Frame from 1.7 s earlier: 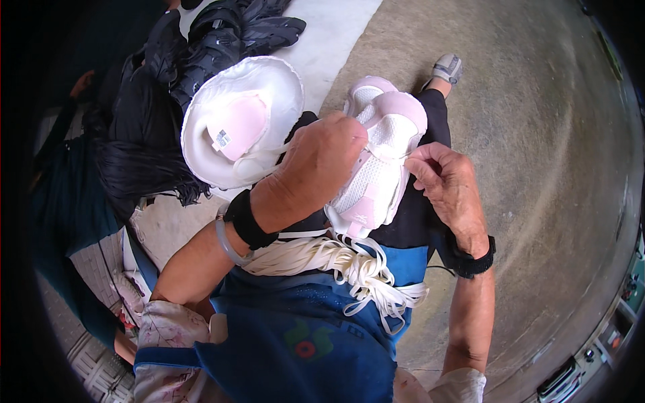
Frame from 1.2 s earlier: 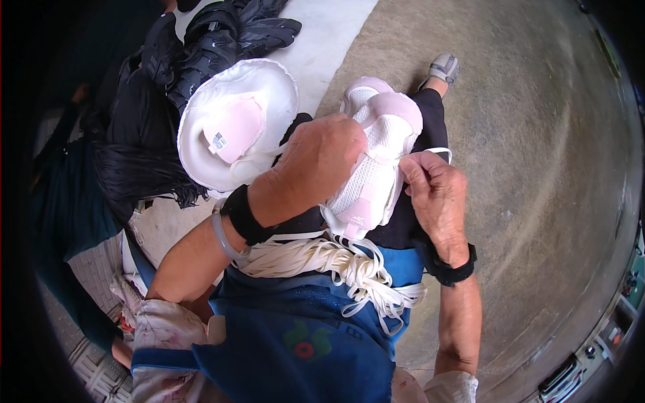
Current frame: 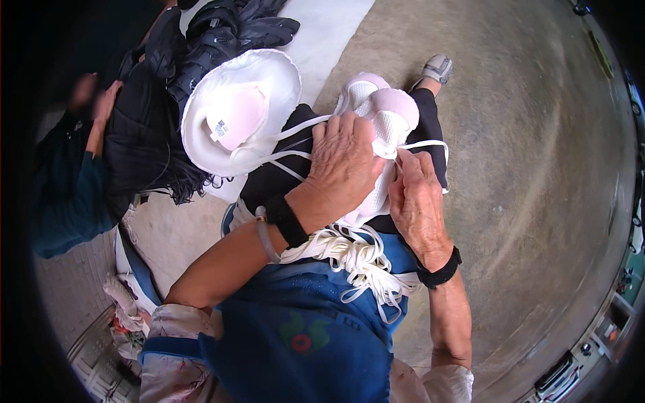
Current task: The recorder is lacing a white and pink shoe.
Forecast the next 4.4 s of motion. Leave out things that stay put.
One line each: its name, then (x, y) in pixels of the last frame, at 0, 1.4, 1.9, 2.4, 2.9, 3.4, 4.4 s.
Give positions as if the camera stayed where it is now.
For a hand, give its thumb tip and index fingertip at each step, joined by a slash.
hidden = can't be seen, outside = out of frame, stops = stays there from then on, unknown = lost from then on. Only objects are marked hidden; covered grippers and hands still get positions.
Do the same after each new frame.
white and pink shoe: (383, 161) (373, 158) (367, 155) (370, 142) (369, 149) (368, 161) (369, 159)
white shoelace: (393, 153) (373, 148) (371, 146) (367, 139) (362, 142) (357, 171) (377, 202)
left hand: (376, 160)/(371, 135) (358, 167)/(361, 148) (348, 171)/(356, 130) (339, 154)/(357, 125) (336, 150)/(354, 134) (337, 155)/(346, 139) (382, 354)/(377, 346)
right hand: (402, 181)/(397, 151) (380, 181)/(377, 159) (369, 170)/(373, 172) (364, 152)/(374, 161) (355, 153)/(368, 159) (358, 221)/(364, 225) (382, 203)/(355, 208)

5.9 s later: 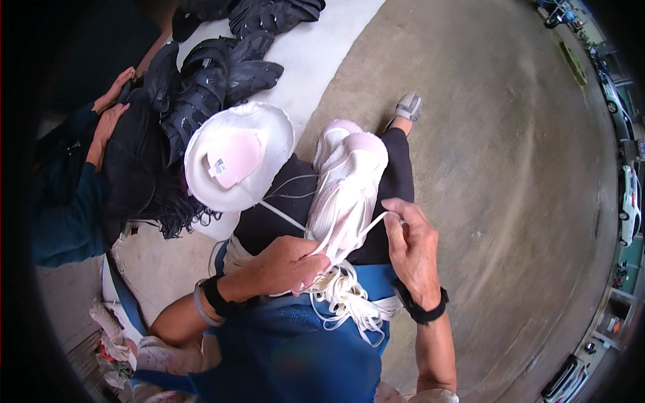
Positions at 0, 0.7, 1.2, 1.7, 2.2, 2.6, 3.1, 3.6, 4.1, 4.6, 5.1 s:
white shoelace: (348, 230) (333, 233) (322, 176) (319, 177) (294, 196) (284, 213) (335, 251) (328, 231) (336, 227) (330, 200) (335, 197)
left hand: (327, 259)/(317, 276) (316, 311)/(316, 307) (300, 171)/(320, 205) (244, 137)/(275, 146) (182, 143)/(189, 185) (165, 174)/(206, 238) (311, 391)/(301, 386) (315, 239)/(326, 240) (329, 222)/(337, 236) (157, 247)/(167, 273) (64, 262)/(65, 239)
right hand: (388, 215)/(388, 207) (369, 206)/(371, 188) (370, 196)/(375, 184) (364, 253)/(347, 249) (333, 254)/(321, 242) (348, 263)/(344, 251) (347, 253)/(344, 235) (323, 266)/(306, 264) (337, 274)/(323, 268) (424, 229)/(414, 235) (439, 219)/(433, 221)

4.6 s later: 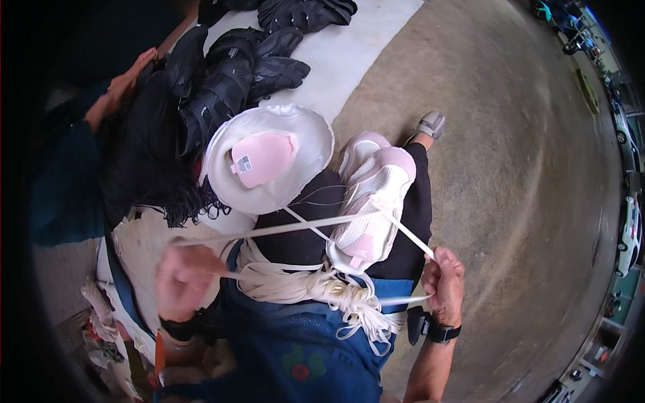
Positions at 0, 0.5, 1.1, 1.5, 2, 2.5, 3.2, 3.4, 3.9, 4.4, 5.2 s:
white shoelace: (358, 216) (366, 215) (374, 211) (375, 210) (375, 207) (371, 210) (373, 212) (373, 210) (373, 208) stops
left hand: (169, 246)/(178, 274) (62, 251)/(66, 227) (340, 220)/(337, 209) (331, 209)/(328, 208) (305, 196)/(315, 185) (317, 228)/(315, 227) (333, 230)/(333, 231) (338, 220)/(335, 219) (334, 212)/(336, 216) (342, 209)/(340, 208) (350, 197)/(348, 193)
right hand: (440, 250)/(429, 255) (452, 240)/(446, 242) (406, 228)/(406, 215) (418, 232)/(418, 223) (386, 271)/(390, 261) (411, 273)/(413, 271) (396, 272)/(396, 264) (404, 263)/(403, 257) (410, 252)/(411, 248) (408, 219)/(406, 219) (404, 214)/(402, 220)

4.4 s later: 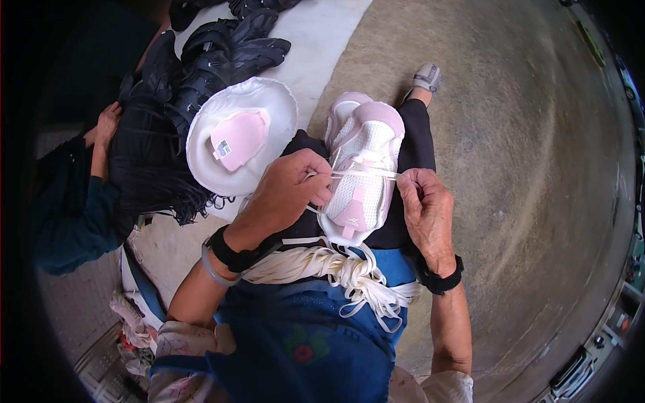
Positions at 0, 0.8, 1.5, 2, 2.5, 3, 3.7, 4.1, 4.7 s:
white shoelace: (363, 173) (361, 169) (361, 167) (365, 168) (371, 167) (361, 163) (354, 159) (351, 162) (349, 162)
left hand: (327, 178)/(326, 178) (334, 165)/(333, 161) (336, 156)/(335, 154) (336, 156)/(331, 156) (342, 188)/(348, 159) (337, 187)/(344, 154) (335, 179)/(344, 154) (333, 177)/(335, 156) (337, 175)/(336, 161)
right hand: (404, 181)/(403, 181) (399, 176)/(399, 183) (393, 179)/(394, 183) (390, 194)/(395, 176) (387, 201)/(385, 183) (376, 186)/(376, 172) (360, 204)/(361, 184) (349, 185)/(351, 179) (350, 180)/(357, 178)

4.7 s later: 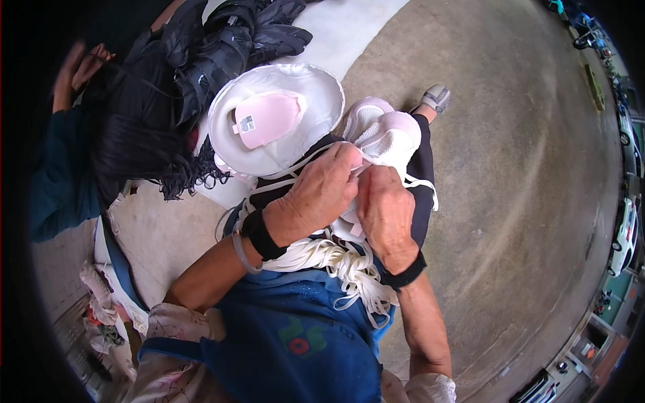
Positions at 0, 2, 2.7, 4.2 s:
white shoelace: (367, 161) (355, 192) (378, 177) (369, 210)
left hand: (354, 172)/(356, 158) (373, 208)/(371, 222) (365, 229)/(354, 230) (358, 281)/(357, 275)
right hand: (364, 178)/(371, 178) (379, 257)/(378, 246) (406, 178)/(392, 181) (374, 226)/(397, 198)

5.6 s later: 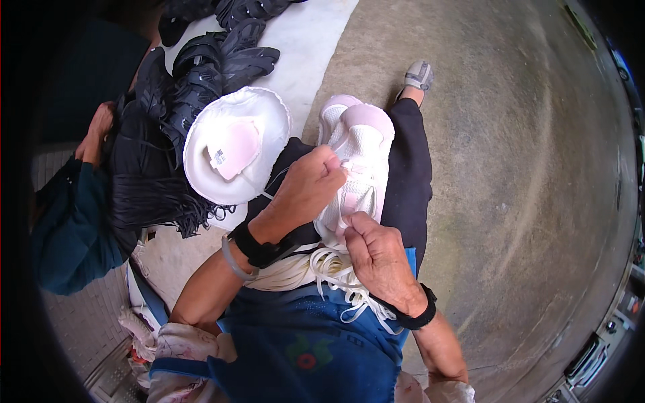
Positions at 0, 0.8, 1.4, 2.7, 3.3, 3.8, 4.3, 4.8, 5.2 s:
white shoelace: (353, 186) (334, 204) (337, 204) (329, 195) (328, 197) (354, 224) (375, 217) (369, 223) (403, 208)
left hand: (343, 171)/(333, 175) (341, 206)/(361, 215) (337, 207)/(358, 204) (111, 263)/(115, 268) (241, 224)/(248, 206) (332, 238)/(335, 238) (366, 283)/(374, 289) (378, 298)/(375, 299) (308, 257)/(298, 261)
right hand: (351, 233)/(344, 228) (334, 257)/(331, 252) (338, 266)/(338, 258) (429, 229)/(426, 219) (426, 245)/(419, 248) (376, 296)/(371, 294) (375, 248)/(375, 216) (346, 236)/(342, 229) (512, 239)/(495, 253)

